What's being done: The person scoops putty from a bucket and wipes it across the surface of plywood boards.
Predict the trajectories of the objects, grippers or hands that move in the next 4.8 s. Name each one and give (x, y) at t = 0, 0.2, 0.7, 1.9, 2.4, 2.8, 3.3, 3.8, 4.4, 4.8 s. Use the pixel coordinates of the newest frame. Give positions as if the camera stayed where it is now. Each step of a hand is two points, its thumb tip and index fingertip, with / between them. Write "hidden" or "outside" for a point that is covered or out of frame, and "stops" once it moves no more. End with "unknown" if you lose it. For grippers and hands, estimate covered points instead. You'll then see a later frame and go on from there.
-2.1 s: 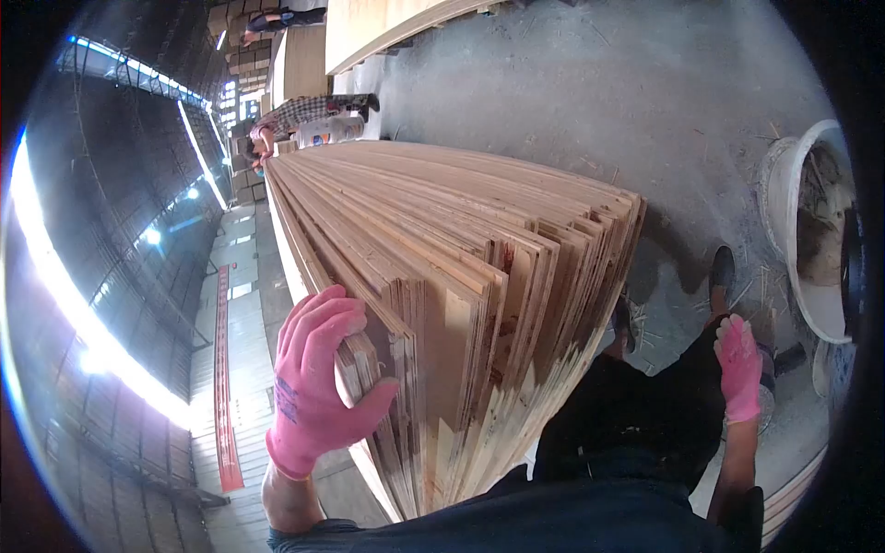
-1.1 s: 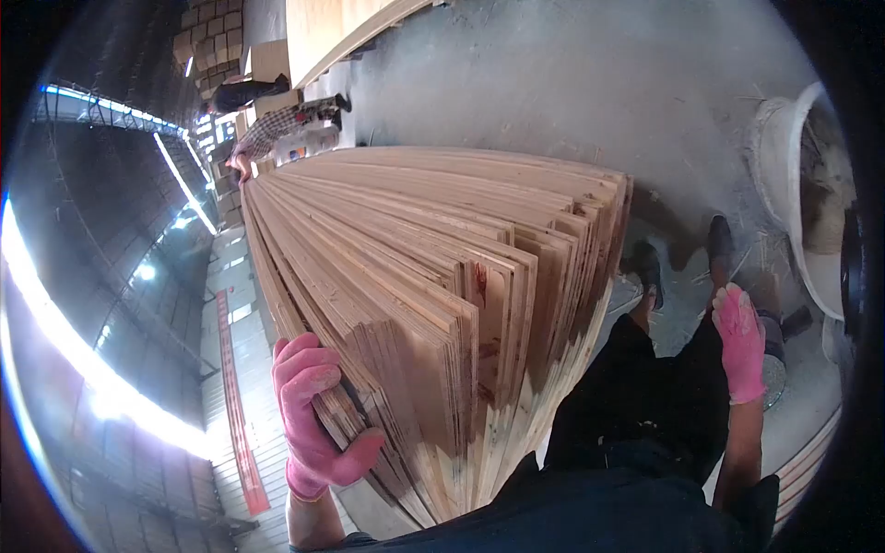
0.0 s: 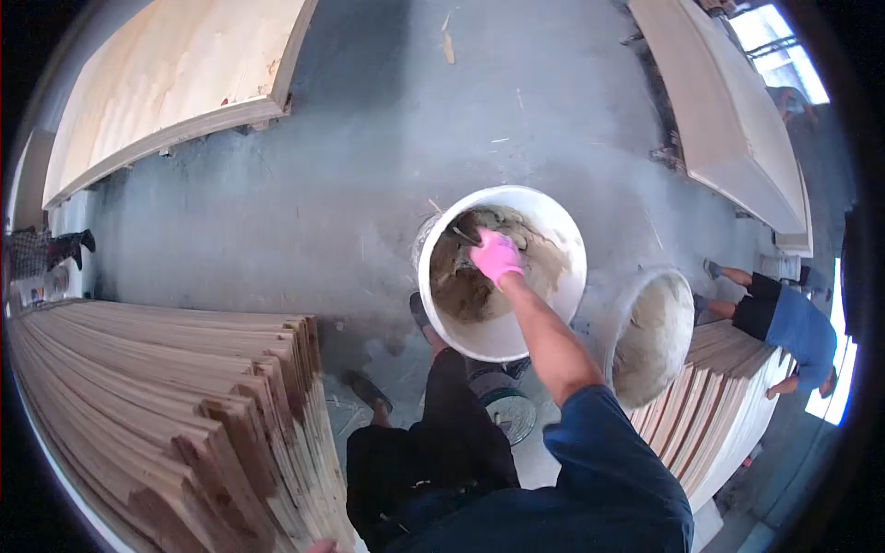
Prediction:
putty scraper with lump of grey putty: (467, 239) (468, 242) (472, 249) (474, 279) (366, 516) hidden hidden outside hidden hidden
left hand: (350, 539)/(340, 512) (378, 445)/(372, 428) (429, 335)/(418, 322) (456, 333)/(422, 312) outside/(299, 527) unknown
right hand: (465, 242)/(473, 229) (467, 246)/(473, 239) (477, 242)/(482, 243) (472, 297)/(464, 298) (375, 523)/(355, 507) unknown

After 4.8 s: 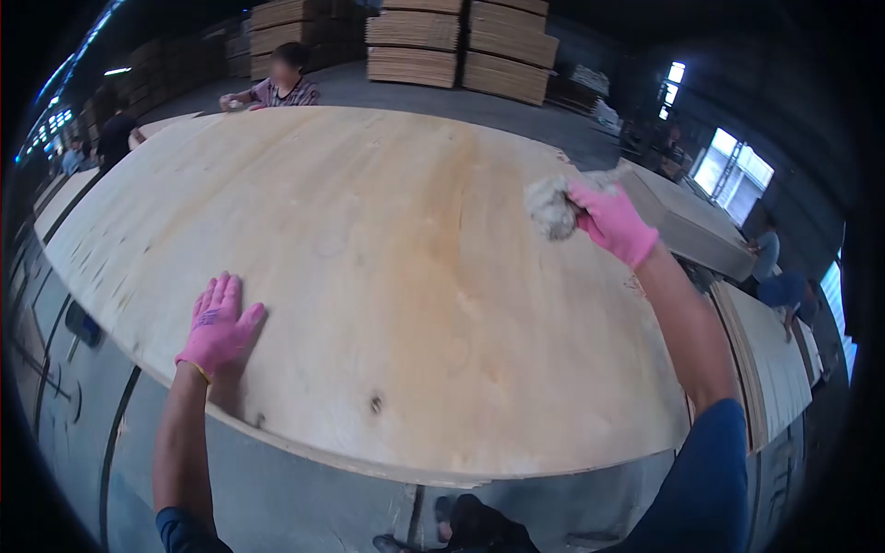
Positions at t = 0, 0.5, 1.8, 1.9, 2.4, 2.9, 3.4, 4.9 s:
putty scraper with lump of grey putty: (557, 205) (461, 180) (362, 414) (332, 412) (183, 292) (115, 315) (201, 142) (81, 285)
left hand: (259, 310)/(231, 280) (211, 237)/(196, 221) (127, 272)/(132, 260) (128, 275)/(133, 260) (92, 259)/(98, 247) (90, 252)/(93, 236) (95, 215)/(96, 203) (76, 235)/(79, 223)
right hand: (569, 195)/(557, 185) (456, 165)/(461, 169) (360, 411)/(377, 399) (325, 407)/(344, 399) (180, 272)/(195, 281) (112, 315)/(119, 310) (199, 141)/(205, 138) (73, 285)/(82, 283)

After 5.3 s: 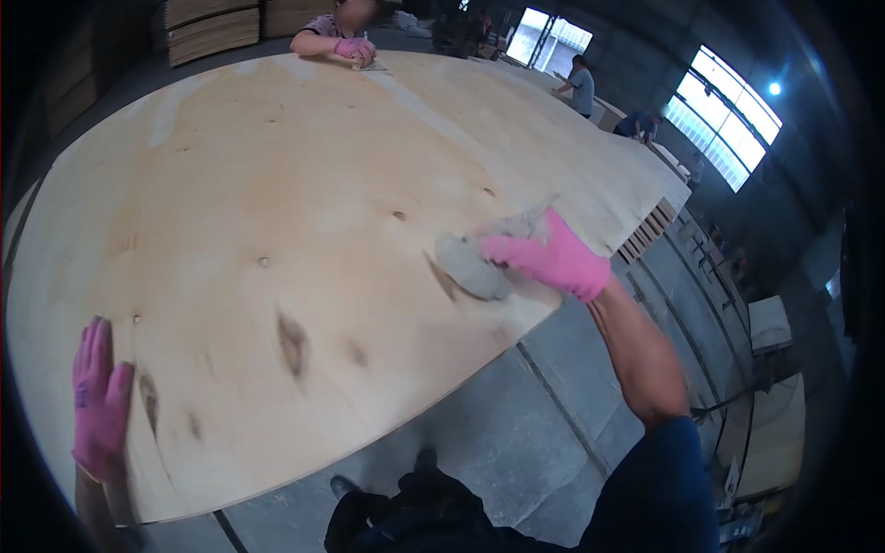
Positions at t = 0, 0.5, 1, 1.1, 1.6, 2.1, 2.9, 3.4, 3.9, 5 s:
putty scraper with lump of grey putty: (478, 261) (381, 153) (323, 219) (274, 223) (209, 294) (144, 131) (98, 255) (104, 349) hidden hidden
left hand: (110, 365)/(91, 328) (51, 379)/(40, 356) (49, 371)/(35, 351) (49, 375)/(36, 351) (43, 390)/(28, 357) unknown
right hand: (491, 246)/(484, 239) (399, 126)/(394, 134) (315, 195)/(324, 198) (275, 186)/(280, 194) (199, 283)/(229, 260) (150, 130)/(151, 123) (98, 249)/(107, 239) (90, 342)/(111, 318) unknown

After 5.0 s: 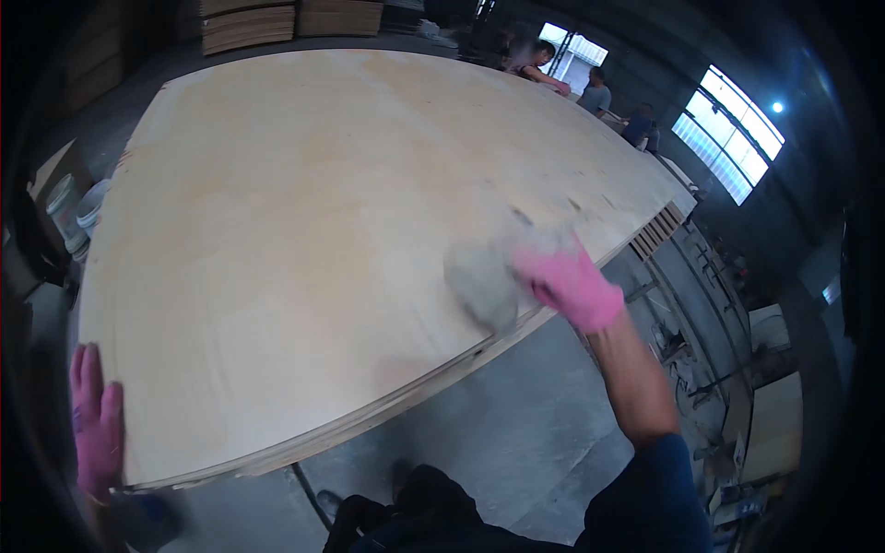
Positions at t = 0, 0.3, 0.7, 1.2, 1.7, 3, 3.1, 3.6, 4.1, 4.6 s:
putty scraper with lump of grey putty: (487, 279) (357, 191) (392, 284) (185, 207) (163, 286) (139, 136) (128, 150) (95, 223) (64, 409) (47, 356)
left hand: (104, 393)/(89, 350) (91, 397)/(76, 350) (87, 386)/(77, 344) (79, 396)/(66, 346) (77, 395)/(69, 344) (66, 322)/(63, 288) (64, 322)/(61, 288) (58, 345)/(53, 313) (58, 379)/(63, 359) (63, 394)/(73, 383)
right hand: (507, 273)/(500, 254) (368, 158)/(371, 162) (407, 278)/(398, 261) (194, 181)/(202, 184) (163, 280)/(179, 262) (131, 127)/(150, 113) (121, 145)/(142, 128) (90, 204)/(100, 199) (62, 420)/(64, 400) unknown

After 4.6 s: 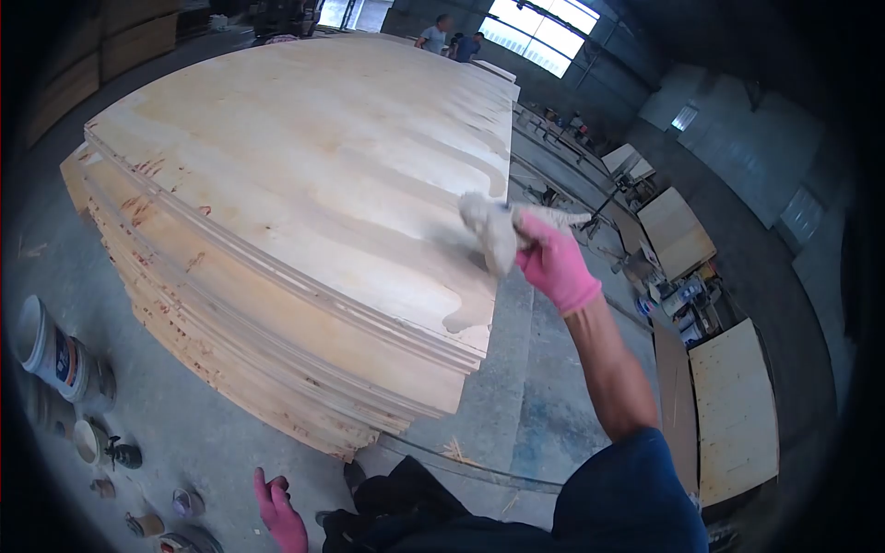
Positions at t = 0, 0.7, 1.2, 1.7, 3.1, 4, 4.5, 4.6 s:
putty scraper with lump of grey putty: (495, 228) (479, 265) (197, 356) (56, 221) (56, 123) (80, 166) (77, 150) (78, 147)
left hand: (275, 489)/(260, 472) (281, 448)/(275, 440) (164, 393)/(167, 384) (47, 297)/(50, 298) (31, 194)/(30, 200) (93, 137)/(103, 128) stops
right hand: (522, 217)/(506, 213) (496, 265)/(486, 259) (215, 333)/(194, 335) (59, 215)/(54, 221) (58, 120)/(58, 121) (79, 164)/(80, 167) (74, 151)/(76, 151) (74, 149)/(76, 148)

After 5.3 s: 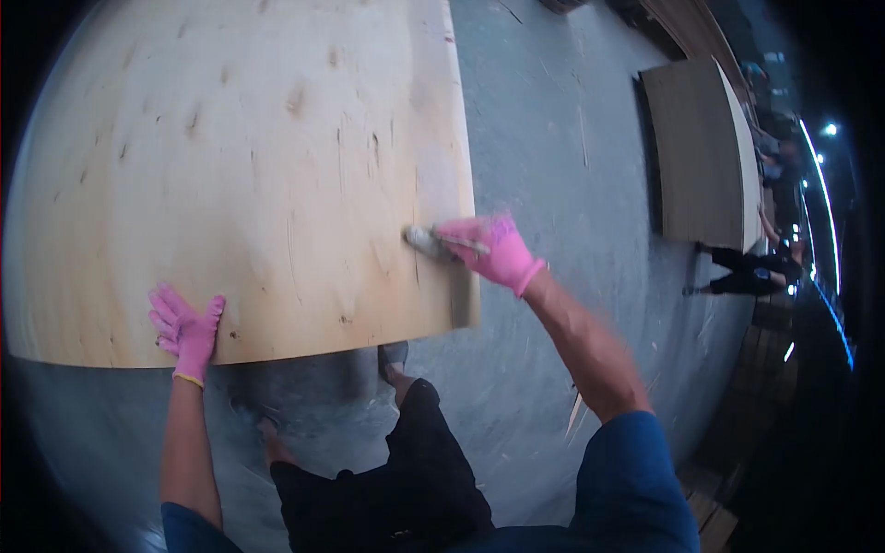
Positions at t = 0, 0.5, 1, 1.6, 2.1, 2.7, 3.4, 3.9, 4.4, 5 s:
putty scraper with lump of grey putty: (429, 242) (313, 315) (197, 343) (103, 117) (86, 146) (91, 357) (34, 308) hidden (28, 308) hidden
left hand: (218, 299)/(160, 284) (198, 314)/(143, 285) (109, 325)/(75, 304) (58, 290)/(35, 276) (59, 291)/(37, 276) (61, 391)/(51, 370) unknown
right hand: (455, 241)/(445, 232) (326, 315)/(327, 297) (203, 354)/(204, 338) (108, 105)/(107, 105) (86, 143)/(91, 137) (95, 368)/(92, 356) (32, 299)/(33, 294) unknown

